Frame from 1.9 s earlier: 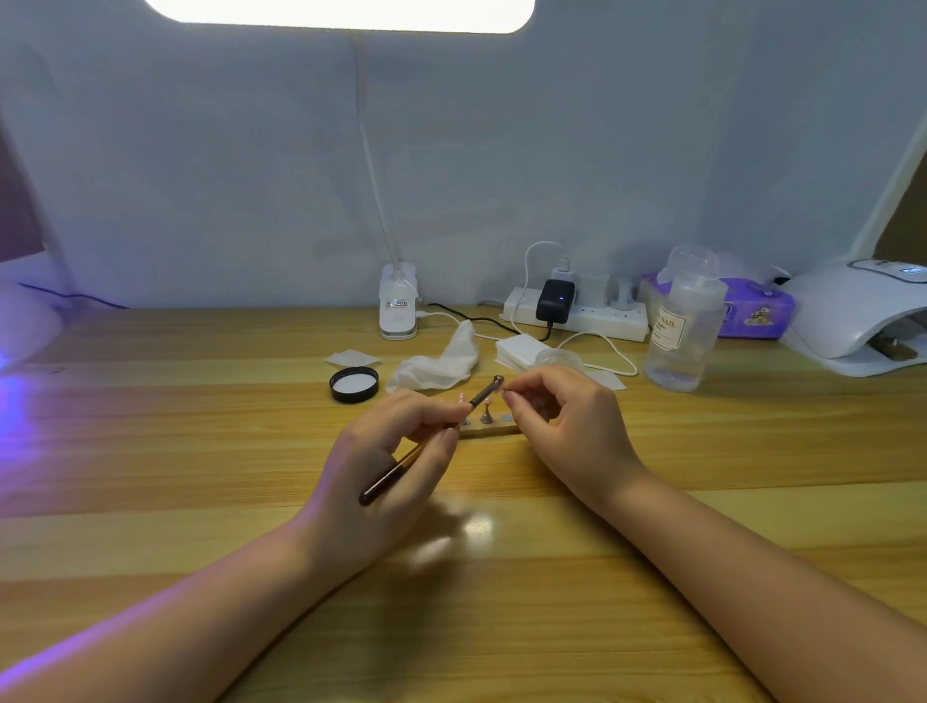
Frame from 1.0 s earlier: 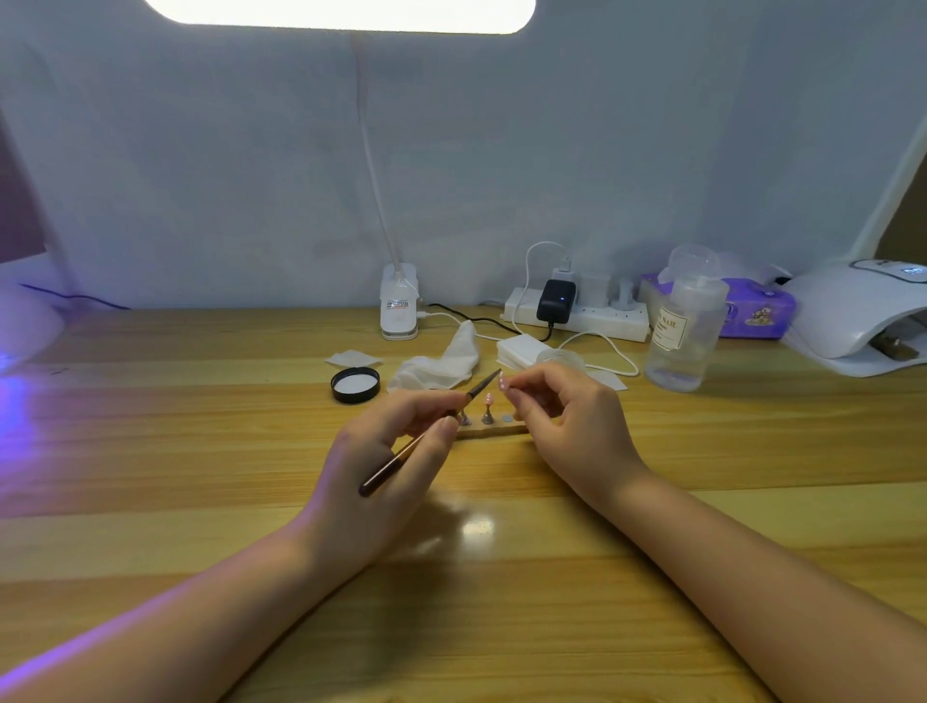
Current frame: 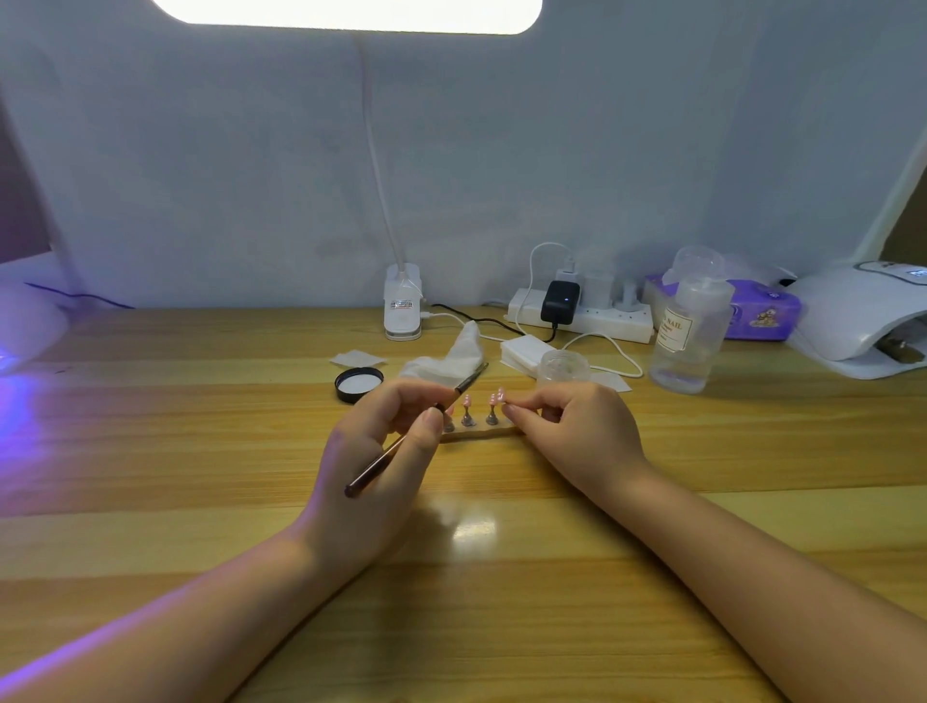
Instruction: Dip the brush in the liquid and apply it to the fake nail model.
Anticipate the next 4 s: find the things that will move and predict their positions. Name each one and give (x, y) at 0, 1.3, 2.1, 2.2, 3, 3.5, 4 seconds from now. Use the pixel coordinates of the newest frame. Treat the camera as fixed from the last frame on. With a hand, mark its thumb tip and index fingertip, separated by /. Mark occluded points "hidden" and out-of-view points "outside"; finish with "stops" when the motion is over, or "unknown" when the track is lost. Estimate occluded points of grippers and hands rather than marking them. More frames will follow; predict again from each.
thin copper-handled nail brush: (416, 431) (412, 429) (414, 431) (415, 430) (423, 434) (434, 443) (431, 446)
pink fake nail on metal peg: hidden (529, 403) (521, 402) (520, 401) (523, 389) (511, 391) (510, 389)
left hand: (437, 413)/(458, 392) (433, 411)/(453, 387) (434, 411)/(454, 392) (436, 412)/(452, 393) (442, 417)/(458, 399) (457, 426)/(475, 410) (452, 429)/(477, 416)
right hand: (505, 401)/(504, 397) (518, 409)/(540, 427) (516, 401)/(516, 399) (514, 401)/(515, 397) (521, 400)/(519, 392) (514, 401)/(511, 390) (517, 401)/(510, 391)

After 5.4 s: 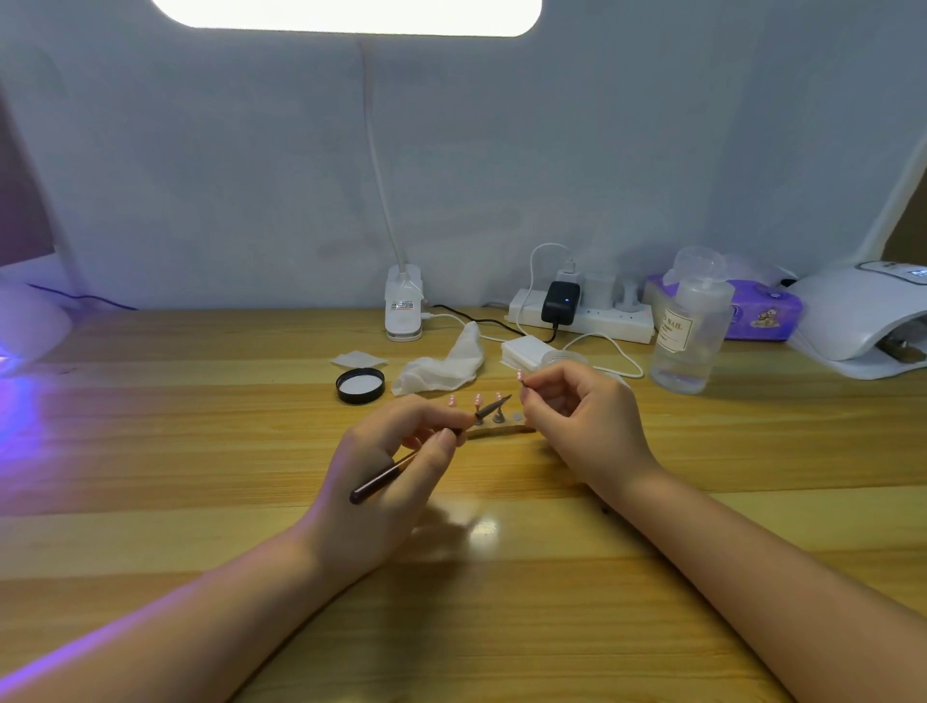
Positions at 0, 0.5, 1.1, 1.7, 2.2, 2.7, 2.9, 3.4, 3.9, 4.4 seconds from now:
thin copper-handled nail brush: (430, 448) (424, 438) (423, 434) (424, 436) (424, 436) (419, 426) (410, 403) (452, 320) (523, 309) (552, 318)
small translucent plastic cup: (563, 357) (563, 357) (563, 357) (563, 379) (563, 388) (572, 380) stops
pink fake nail on metal peg: (521, 381) (511, 394) (516, 404) stops
left hand: (452, 430)/(473, 416) (445, 419)/(464, 401) (448, 418)/(461, 401) (444, 420)/(463, 398) (445, 419)/(464, 398) (442, 411)/(458, 393) (430, 391)/(451, 373) (488, 318)/(499, 318) (539, 305)/(537, 324) (564, 319)/(555, 336)
right hand: (523, 393)/(520, 386) (511, 398)/(511, 401) (515, 401)/(546, 408) (529, 400)/(600, 326) (546, 402)/(601, 328) (601, 298)/(603, 303) (520, 379)/(556, 401) (482, 444)/(510, 440) (473, 427)/(491, 399) (643, 329)/(626, 368)

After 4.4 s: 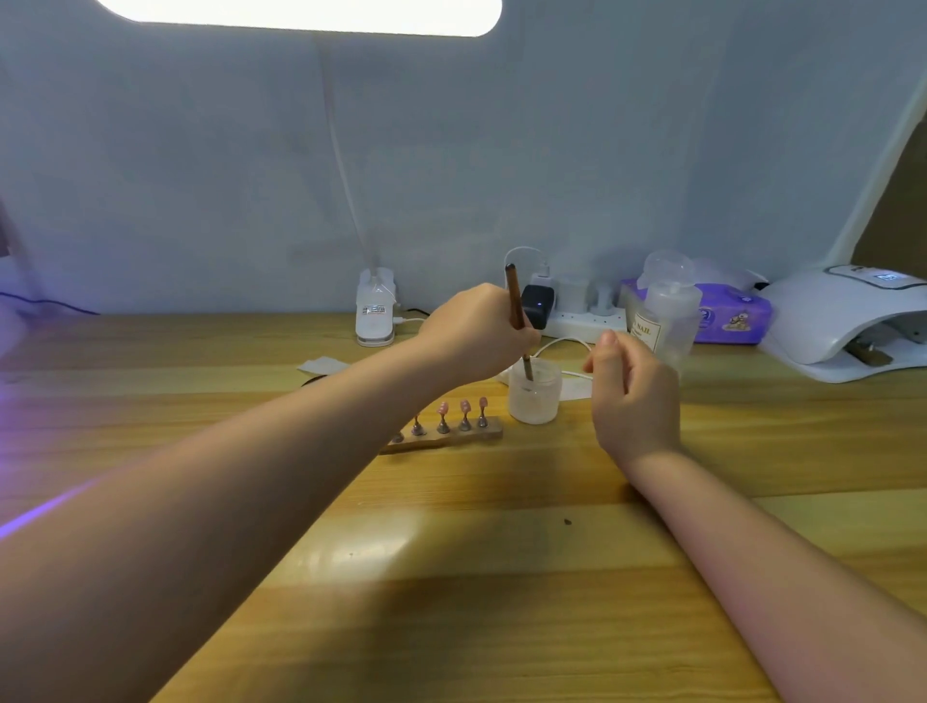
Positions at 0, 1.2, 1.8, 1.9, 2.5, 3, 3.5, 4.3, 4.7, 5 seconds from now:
thin copper-handled nail brush: (520, 323) (503, 300) (480, 300) (454, 309) (348, 382) (346, 399) (357, 405) (398, 429) (387, 438) (399, 426)
pink fake nail on metal peg: (482, 413) (482, 413) (482, 413) (482, 413) (483, 408) (484, 407) (482, 407) (480, 391) stops
left hand: (532, 324)/(524, 341) (518, 290)/(514, 314) (493, 296)/(495, 306) (474, 304)/(477, 310) (367, 367)/(387, 365) (368, 378)/(388, 371) (389, 386)/(406, 383) (432, 408)/(444, 400) (423, 413)/(435, 416) (434, 406)/(445, 399)
right hand: (608, 335)/(593, 374) (601, 336)/(589, 362) (611, 331)/(594, 359) (604, 332)/(595, 343) (471, 412)/(489, 424) (475, 402)/(489, 415) (477, 404)/(473, 400) (481, 396)/(477, 389) stops

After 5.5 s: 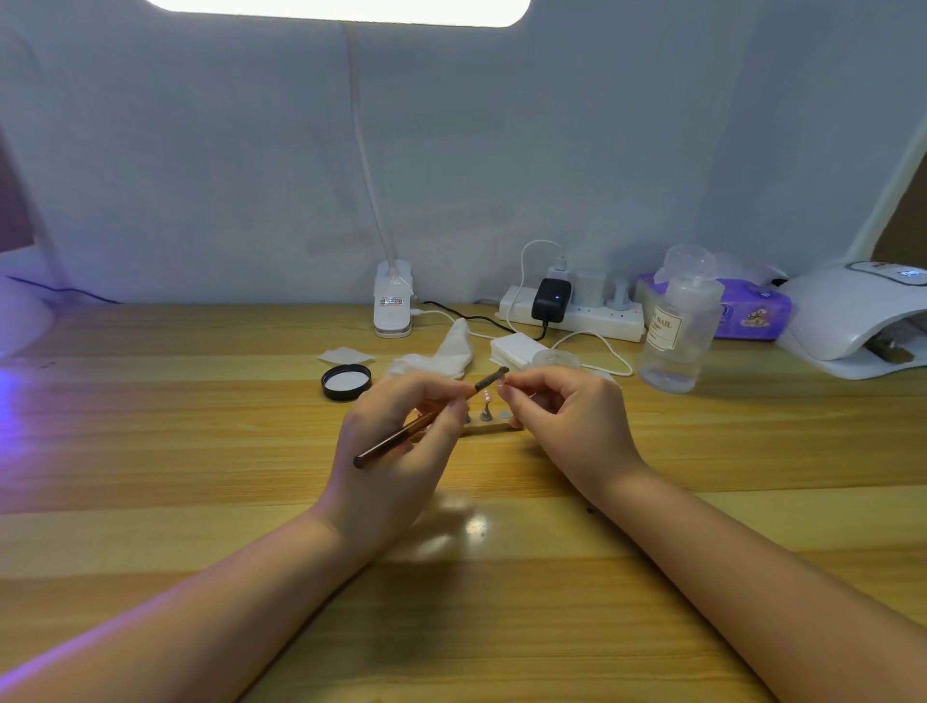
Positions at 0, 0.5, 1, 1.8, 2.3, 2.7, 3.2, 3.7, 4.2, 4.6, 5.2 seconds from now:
left hand: (462, 401)/(472, 392) (469, 401)/(478, 392) (470, 404)/(480, 391) (461, 391)/(468, 373) (466, 404)/(476, 384) (461, 412)/(480, 407) (454, 407)/(476, 403) (457, 401)/(478, 392) stops

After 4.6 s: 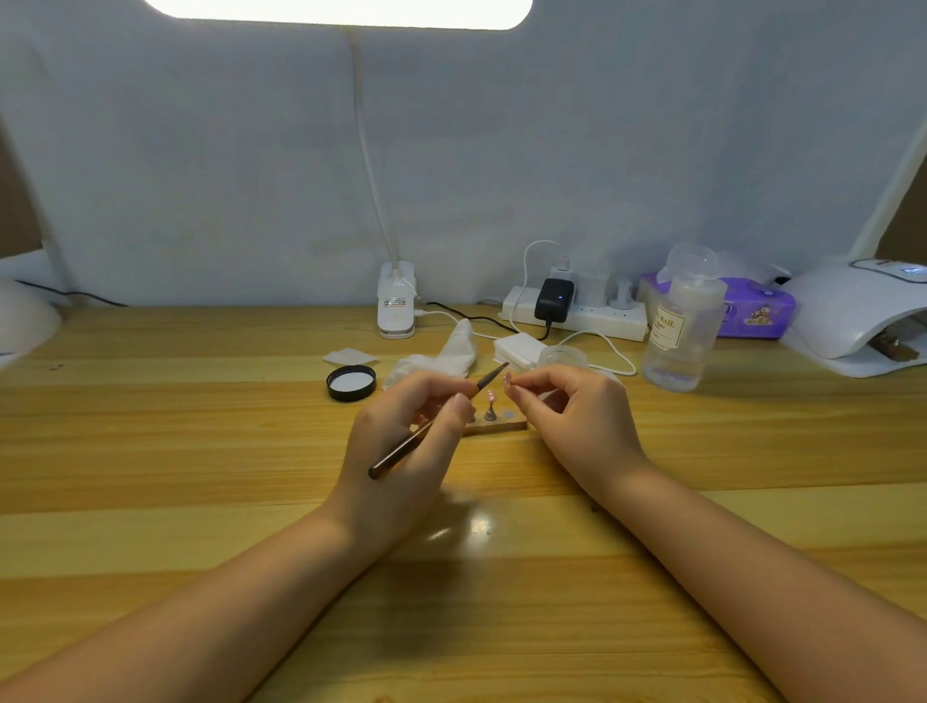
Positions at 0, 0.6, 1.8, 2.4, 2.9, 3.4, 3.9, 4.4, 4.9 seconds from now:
thin copper-handled nail brush: (439, 419) (443, 423) (445, 419) (443, 422) (435, 429) (427, 417) (412, 401) stops
pink fake nail on metal peg: (508, 381) (513, 381) (509, 380) (510, 380) (511, 381) (517, 379) (510, 388) (514, 400) (527, 394)
left hand: (465, 399)/(483, 390) (473, 406)/(487, 396) (472, 400)/(486, 388) (471, 403)/(487, 392) (462, 408)/(480, 404) (452, 394)/(469, 388) (432, 383)/(441, 367) stops
right hand: (511, 386)/(505, 378) (514, 385)/(508, 378) (512, 386)/(506, 377) (512, 386)/(508, 377) (512, 382)/(508, 377) (515, 381)/(512, 379) (508, 389)/(506, 391) (504, 401)/(506, 401) (495, 404)/(503, 413)

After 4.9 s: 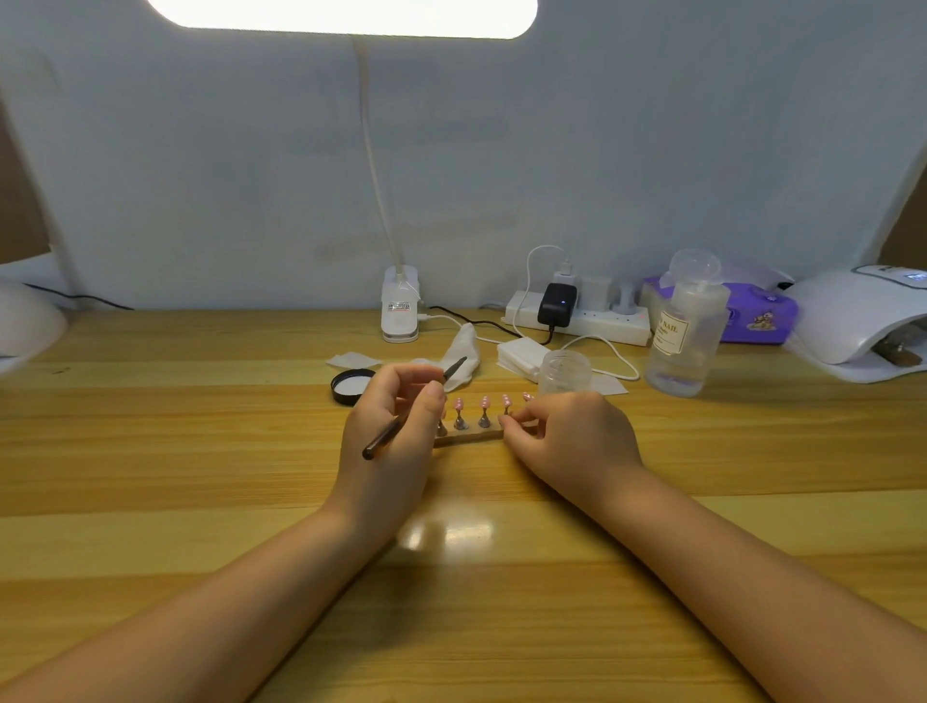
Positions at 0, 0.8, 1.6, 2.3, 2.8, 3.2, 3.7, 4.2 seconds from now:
thin copper-handled nail brush: (416, 407) (432, 418) (450, 438) (452, 430) (441, 443) (450, 427) stops
pink fake nail on metal peg: (507, 407) (515, 406) (518, 392) stops
wooden nail display base: (477, 433) (486, 435) (498, 434) stops
left hand: (438, 386)/(445, 372) (461, 398)/(467, 386) (476, 410)/(488, 403) (479, 408)/(489, 398) (480, 412)/(479, 421) (478, 403)/(491, 393) (484, 412)/(492, 404) (480, 413)/(491, 405)
right hand: (499, 408)/(507, 417) (503, 403)/(508, 408) (514, 388)/(509, 385) stops

